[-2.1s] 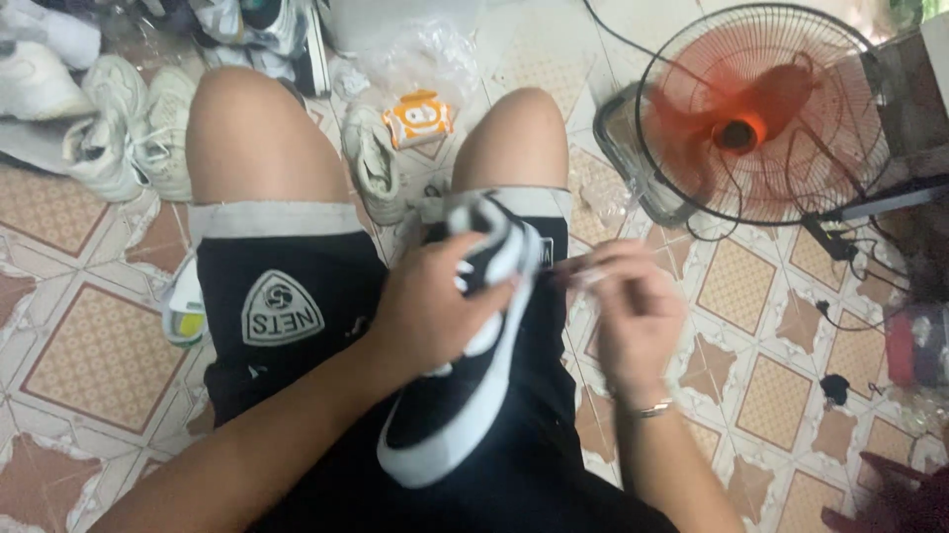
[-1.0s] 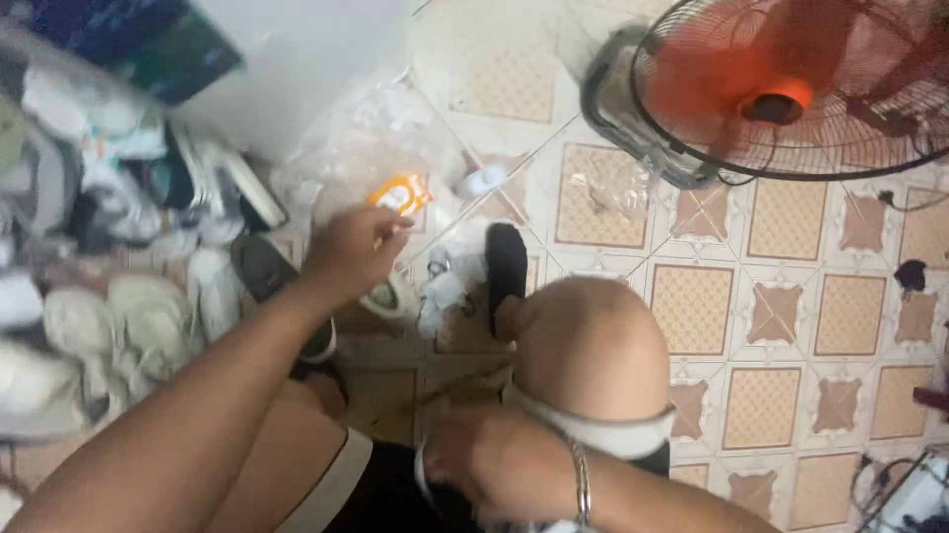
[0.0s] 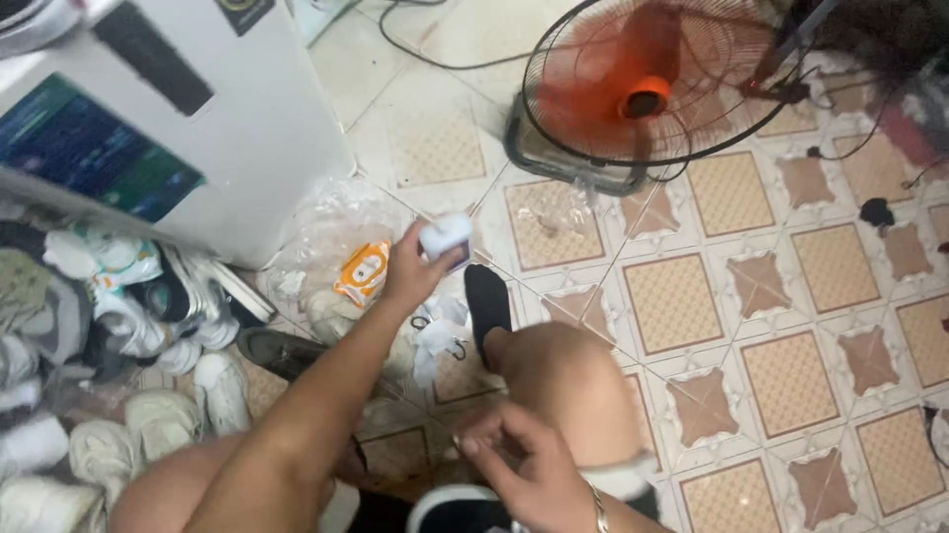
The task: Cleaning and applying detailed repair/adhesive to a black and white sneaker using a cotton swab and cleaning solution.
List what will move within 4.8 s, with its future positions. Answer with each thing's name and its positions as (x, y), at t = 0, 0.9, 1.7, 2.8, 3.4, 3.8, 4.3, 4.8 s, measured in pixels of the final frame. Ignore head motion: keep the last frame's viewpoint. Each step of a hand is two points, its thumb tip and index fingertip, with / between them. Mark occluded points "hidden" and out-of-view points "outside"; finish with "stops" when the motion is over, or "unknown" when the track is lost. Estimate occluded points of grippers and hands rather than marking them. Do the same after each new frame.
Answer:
black and white sneaker: (467, 514) (467, 514) (467, 514) (467, 514) (467, 514) (467, 514) (495, 493) (525, 506)
white plastic solution bottle: (446, 237) outside outside (413, 344) (432, 338) (463, 341) hidden hidden
small white cotton swab: (457, 441) (589, 520) (558, 504) (596, 526) (623, 464) (618, 451) (633, 463) (653, 398)
left hand: (462, 251)/(444, 233) outside outside (426, 352)/(402, 326) (444, 361)/(444, 338) (481, 354)/(461, 309) (411, 531)/(426, 482) outside
right hand: (472, 446)/(476, 450) outside/(572, 507) (550, 526)/(542, 492) outside/(590, 526) (616, 467)/(620, 453) (614, 455)/(612, 444) (629, 474)/(609, 454) (657, 407)/(643, 389)

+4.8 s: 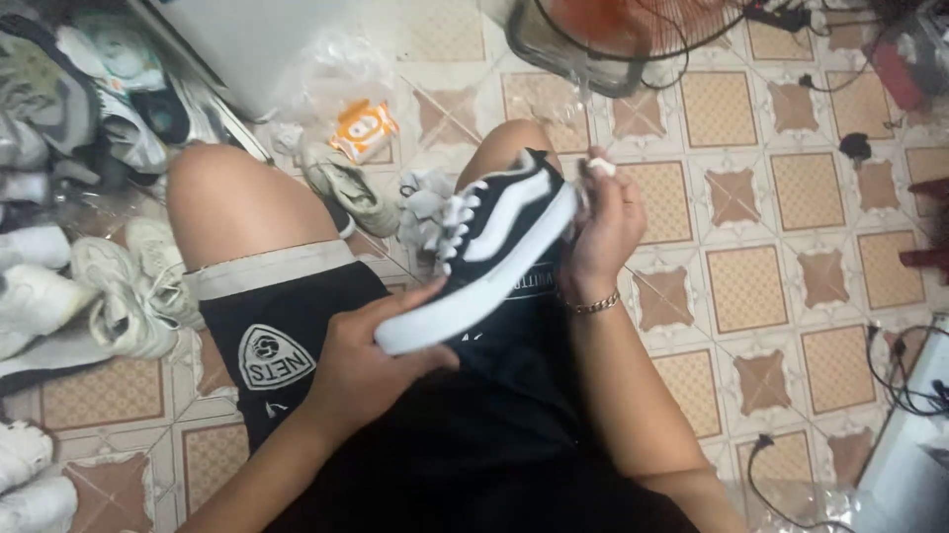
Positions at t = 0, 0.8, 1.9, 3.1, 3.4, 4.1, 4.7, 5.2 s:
black and white sneaker: (482, 252) (512, 261) (508, 238) (515, 242) (542, 233) (433, 278) (369, 280) (367, 286)
small white cotton swab: (601, 167) (584, 335) (565, 349) (616, 337) (630, 334) (568, 310) (517, 286) (479, 281)
left hand: (458, 362)/(444, 280) (515, 388)/(524, 331) (510, 368)/(544, 319) (544, 355)/(554, 295) (520, 271)/(507, 242) (442, 322)/(430, 244) (356, 310)/(395, 286) (350, 324)/(399, 295)
right hand: (604, 175)/(593, 162) (577, 339)/(580, 327) (568, 350)/(565, 350) (567, 357)/(569, 358) (623, 336)/(622, 332) (565, 307)/(570, 307) (518, 286)/(518, 278) (484, 281)/(478, 271)

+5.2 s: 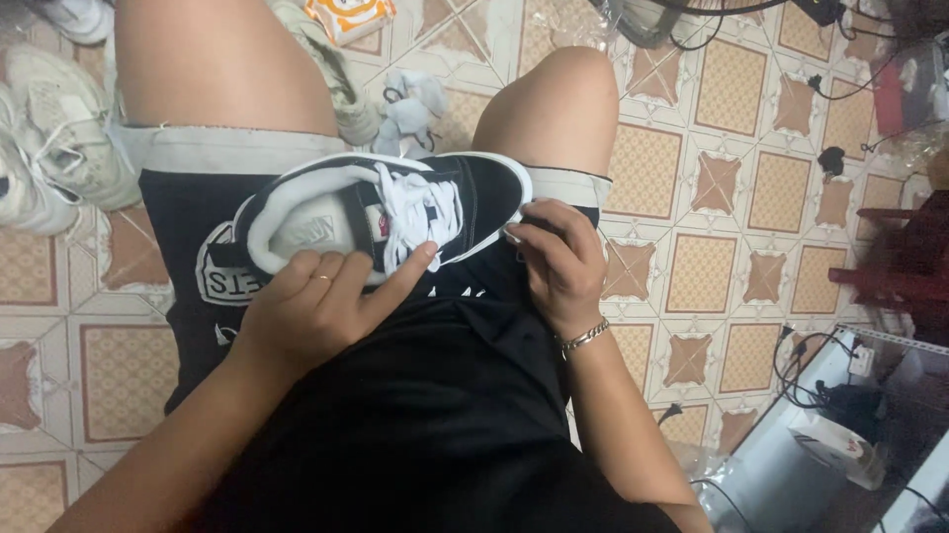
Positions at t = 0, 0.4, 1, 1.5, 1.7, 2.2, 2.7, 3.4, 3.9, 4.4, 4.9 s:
black and white sneaker: (385, 216) (383, 214) (390, 209) (391, 200) (392, 194) (394, 193) (394, 195) (394, 200) (391, 210) (389, 215) (386, 219)
small white cotton swab: (512, 234) (497, 232) (523, 215) (505, 232) (484, 248) (502, 239) (479, 253) (504, 235) (499, 241) (529, 218) (523, 177)
left hand: (359, 261)/(429, 239) (377, 255)/(428, 235) (371, 244)/(438, 223) (366, 240)/(434, 208) (395, 242)/(436, 197) (418, 269)/(435, 183) (415, 267)/(433, 181) (413, 279)/(436, 196) (378, 254)/(434, 213) (369, 256)/(434, 218) (368, 255)/(435, 228)
right hand: (515, 234)/(517, 224) (508, 225)/(505, 223) (527, 215)/(521, 211) (511, 225)/(511, 223) (485, 243)/(488, 241) (497, 235)/(498, 234) (484, 249)/(483, 248) (508, 237)/(502, 232) (517, 235)/(507, 232) (534, 211)/(537, 208) (532, 182)/(530, 180)

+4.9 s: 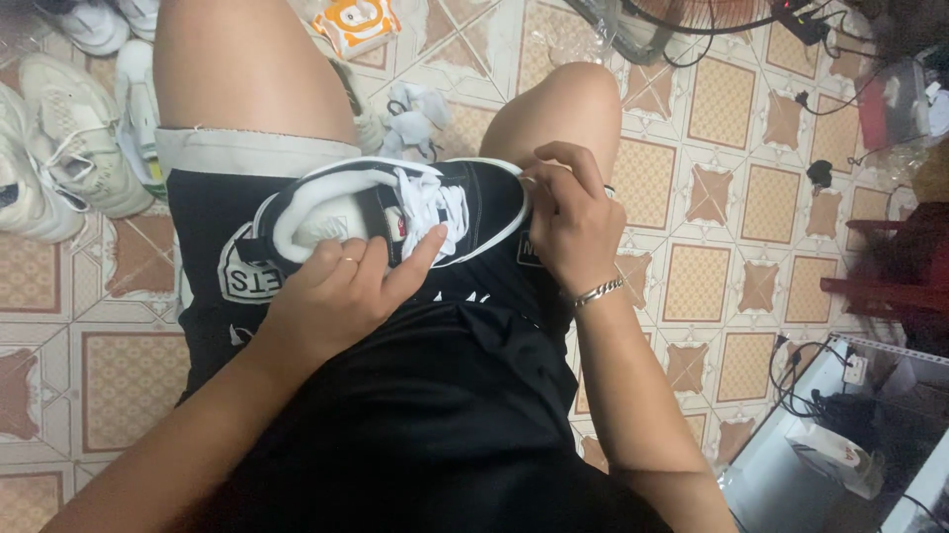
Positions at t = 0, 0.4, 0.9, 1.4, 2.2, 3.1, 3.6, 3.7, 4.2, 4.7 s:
black and white sneaker: (391, 216) (387, 215) (395, 225) (385, 187) (402, 229) stops
small white cotton swab: (525, 176) (484, 156) (537, 179) (551, 282) (476, 283) (462, 308) (458, 311) (455, 333) (458, 315) (450, 343)
left hand: (374, 252)/(440, 225) (375, 254)/(443, 227) (445, 323)/(442, 237) (363, 234)/(374, 191) (439, 278)/(409, 200) (436, 286)/(414, 209) (430, 281)/(409, 209) (432, 280)/(411, 205) (433, 276)/(411, 199) (424, 268)/(417, 202)
right hand: (534, 181)/(532, 179) (486, 158)/(490, 154) (535, 181)/(534, 178) (549, 279)/(544, 274) (474, 287)/(474, 278) (453, 300)/(455, 298) (453, 310)/(455, 313) (451, 323)/(455, 325) (452, 321)/(456, 319) (453, 341)/(458, 340)

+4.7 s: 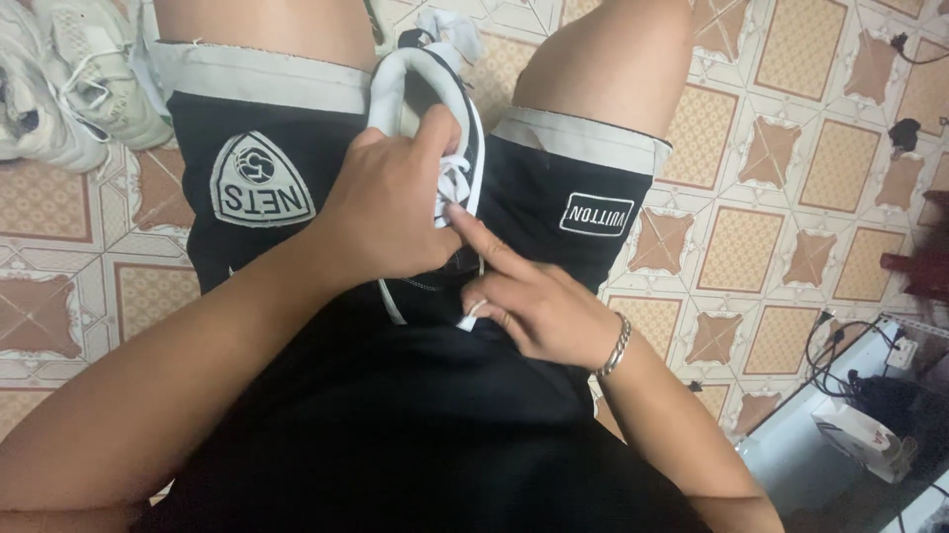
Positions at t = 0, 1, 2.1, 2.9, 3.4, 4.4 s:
black and white sneaker: (429, 181) (427, 179) (429, 181) (431, 183) (434, 142) (427, 131)
small white cotton swab: (474, 309) (487, 283) (490, 284) (518, 238) (631, 227) (563, 195)
left hand: (453, 223)/(453, 144) (462, 233)/(449, 145) (463, 237)/(450, 148) (464, 235)/(439, 145) (454, 248)/(440, 141) (496, 181)/(457, 97)
right hand: (478, 308)/(484, 307) (486, 282)/(489, 285) (484, 277)/(490, 284) (510, 240)/(505, 241) (641, 234)/(628, 228) (566, 199)/(570, 188)

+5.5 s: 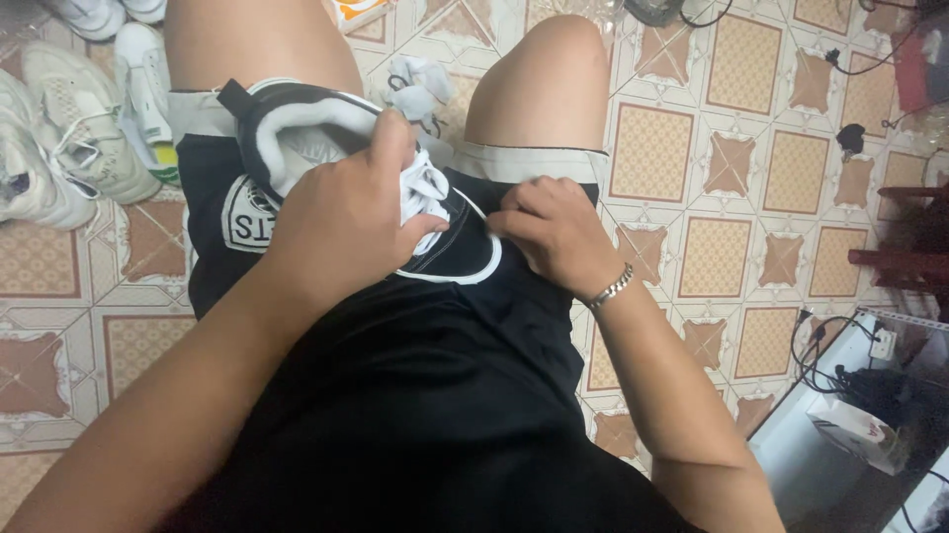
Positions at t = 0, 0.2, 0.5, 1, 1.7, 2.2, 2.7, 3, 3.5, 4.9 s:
black and white sneaker: (374, 185) (374, 181) (380, 180) (382, 177) (381, 179) (387, 177) (370, 192) (347, 201) (351, 199) (365, 162)
small white cotton swab: (491, 225) (506, 258) (507, 227) (488, 223) (492, 268) (530, 261) (549, 240) (510, 228) (489, 221) (469, 223)
left hand: (442, 220)/(404, 150) (444, 220)/(408, 146) (449, 223)/(419, 136) (452, 222)/(421, 137) (454, 223)/(424, 137) (461, 215)/(417, 143) (410, 247)/(409, 183) (373, 240)/(382, 190) (383, 233)/(399, 191) (396, 204)/(411, 147)
right hand: (502, 231)/(491, 226) (513, 255)/(510, 254) (514, 231)/(509, 222) (515, 232)/(489, 228) (504, 273)/(490, 264) (512, 272)/(513, 270) (549, 242)/(553, 232) (516, 229)/(515, 220) (509, 226)/(492, 211) (483, 240)/(473, 210)

